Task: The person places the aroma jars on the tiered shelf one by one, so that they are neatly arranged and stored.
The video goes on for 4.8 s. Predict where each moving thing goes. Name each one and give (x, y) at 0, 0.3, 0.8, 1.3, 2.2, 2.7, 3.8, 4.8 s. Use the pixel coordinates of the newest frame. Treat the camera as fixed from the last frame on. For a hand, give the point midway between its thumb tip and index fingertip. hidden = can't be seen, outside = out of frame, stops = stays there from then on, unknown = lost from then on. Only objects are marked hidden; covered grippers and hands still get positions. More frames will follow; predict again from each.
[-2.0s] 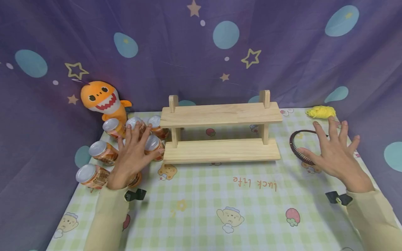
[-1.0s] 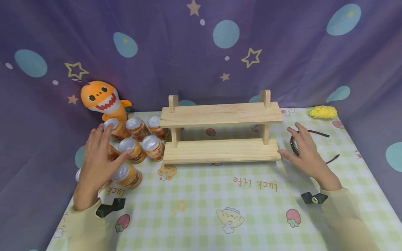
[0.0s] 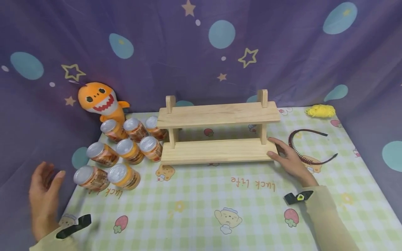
peach-orange aroma jar with silver lid: (91, 178) (91, 178) (91, 178) (91, 179) (91, 179) (91, 178) (78, 178) (82, 166)
left hand: (49, 168) (58, 169) (75, 168) (82, 170) (85, 173) (84, 173) (70, 172) (75, 160)

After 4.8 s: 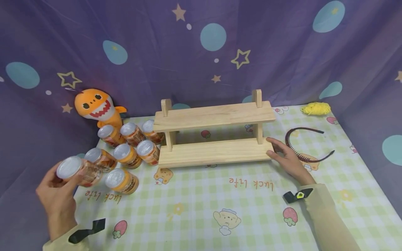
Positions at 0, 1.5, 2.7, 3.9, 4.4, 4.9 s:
peach-orange aroma jar with silver lid: (79, 172) (121, 138) (155, 122) (200, 110) (214, 105) (228, 101)
left hand: (72, 166) (115, 131) (151, 115) (196, 104) (211, 98) (228, 93)

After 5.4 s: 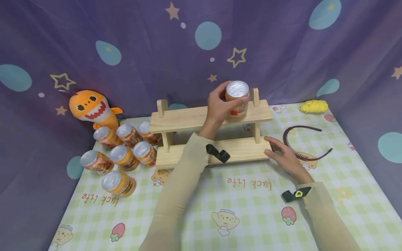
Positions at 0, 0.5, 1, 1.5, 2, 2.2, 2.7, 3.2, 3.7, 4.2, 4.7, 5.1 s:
peach-orange aroma jar with silver lid: (237, 98) (244, 99) stops
left hand: (236, 91) (244, 91) (245, 90) (245, 90) (231, 95) (224, 96) (213, 103) (198, 108) (181, 115) (168, 125) (153, 135) (140, 142)

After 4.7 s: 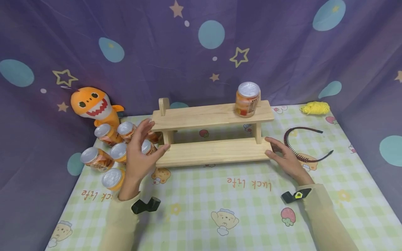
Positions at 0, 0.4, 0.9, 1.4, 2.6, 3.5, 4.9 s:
left hand: (154, 133) (141, 139) (119, 146) (98, 156) (109, 172) stops

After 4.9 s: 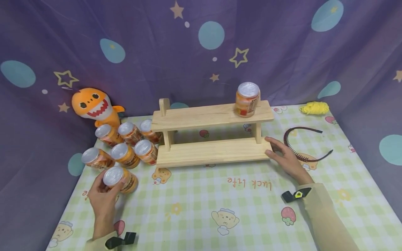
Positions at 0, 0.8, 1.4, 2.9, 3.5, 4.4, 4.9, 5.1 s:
yellow-orange aroma jar with silver lid: (121, 180) (121, 169) (128, 160) (156, 131) (165, 118) (185, 106) (200, 102) (206, 103)
left hand: (112, 173) (115, 163) (120, 153) (152, 123) (161, 111) (182, 98) (198, 95) (204, 94)

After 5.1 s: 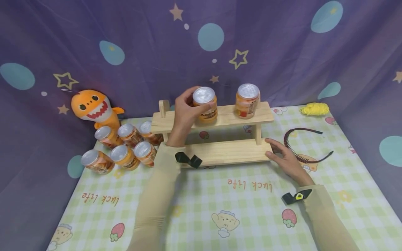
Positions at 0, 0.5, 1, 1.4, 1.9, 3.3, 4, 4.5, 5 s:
yellow-orange aroma jar with silver lid: (205, 105) (214, 103) (220, 103) stops
left hand: (204, 96) (214, 95) (219, 94) (221, 94) (216, 94) (172, 103) (142, 116) (130, 124) (113, 131)

